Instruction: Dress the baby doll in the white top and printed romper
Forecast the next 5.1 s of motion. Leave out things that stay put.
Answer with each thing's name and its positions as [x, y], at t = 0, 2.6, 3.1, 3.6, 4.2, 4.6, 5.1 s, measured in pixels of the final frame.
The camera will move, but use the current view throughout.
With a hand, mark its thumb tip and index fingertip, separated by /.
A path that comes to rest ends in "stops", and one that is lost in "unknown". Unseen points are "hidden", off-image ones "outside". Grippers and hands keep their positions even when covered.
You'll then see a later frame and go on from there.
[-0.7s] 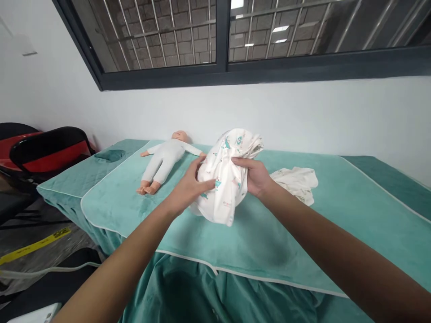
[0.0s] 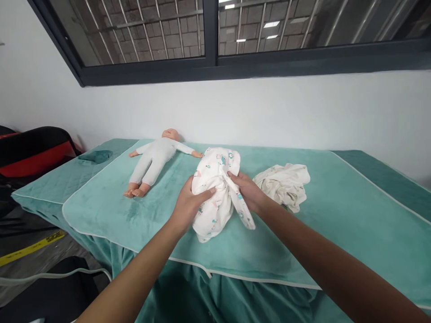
white long-sleeved baby top: [277, 185] [277, 185] [277, 185] [282, 175] [222, 181] [215, 182] [220, 177]
cream printed baby romper: [294, 187] [294, 187] [294, 187] [297, 190] [248, 190] [235, 176] [259, 181]
right hand: [225, 174]/[221, 171] [218, 192]/[217, 194] [251, 192]/[246, 185] [290, 176]/[293, 173] [250, 179]/[252, 168] [237, 191]/[229, 184] [272, 168]/[268, 166]

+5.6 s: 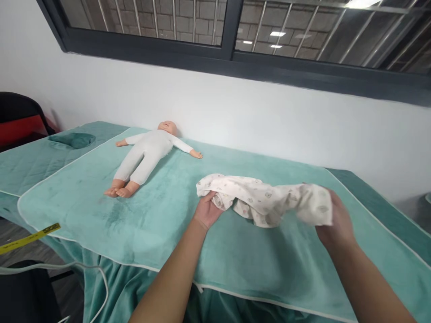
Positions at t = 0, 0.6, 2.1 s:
white long-sleeved baby top: [229, 192] [233, 196] [251, 194]
cream printed baby romper: [274, 194] [278, 187] [329, 234]
left hand: [217, 188]/[221, 180] [221, 191]/[226, 184] [234, 199]/[241, 196]

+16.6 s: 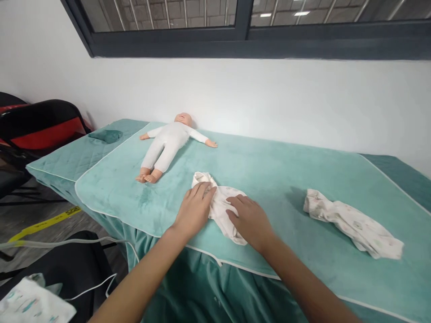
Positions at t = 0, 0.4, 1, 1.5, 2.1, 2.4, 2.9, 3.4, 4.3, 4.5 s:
white long-sleeved baby top: [221, 206] [225, 199] [238, 192] [235, 188] [227, 216] [229, 205] [232, 205] [243, 237] [243, 179] [238, 179]
left hand: [206, 202]/[216, 191] [215, 172]/[222, 165] [189, 172]/[203, 164] [172, 175]/[188, 170] [195, 188]/[198, 183] [176, 183]/[174, 183] [165, 184]/[164, 176] [199, 201]/[189, 202] [223, 151]/[226, 149] [225, 156]/[226, 153]
right hand: [231, 211]/[225, 205] [238, 193]/[237, 188] [302, 184]/[282, 168] [282, 176]/[267, 164] [287, 197]/[281, 195] [299, 197]/[290, 195] [332, 197]/[309, 188] [308, 202]/[304, 208] [260, 152]/[259, 149] [242, 158]/[242, 157]

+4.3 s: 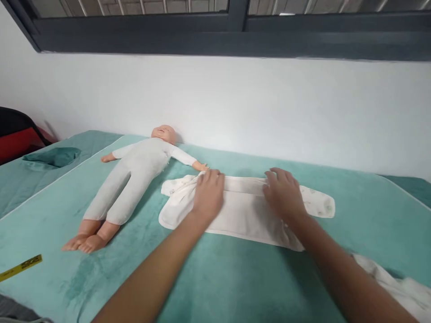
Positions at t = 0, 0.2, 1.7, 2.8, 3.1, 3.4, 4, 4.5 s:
white long-sleeved baby top: [242, 208] [232, 205] [239, 199] [237, 194] [235, 194] [235, 195] stops
left hand: [216, 184]/[220, 178] [219, 188]/[220, 182] [216, 188]/[221, 169] [216, 176]/[218, 164] [220, 176]/[220, 163] [223, 177]/[221, 168] [226, 190]/[219, 181] [207, 228]/[216, 215]
right hand: [268, 184]/[266, 178] [242, 191]/[242, 187] [251, 189]/[258, 174] [246, 181]/[250, 168] [244, 178]/[252, 165] [243, 177]/[251, 168] [237, 189]/[239, 178] [250, 237]/[249, 213]

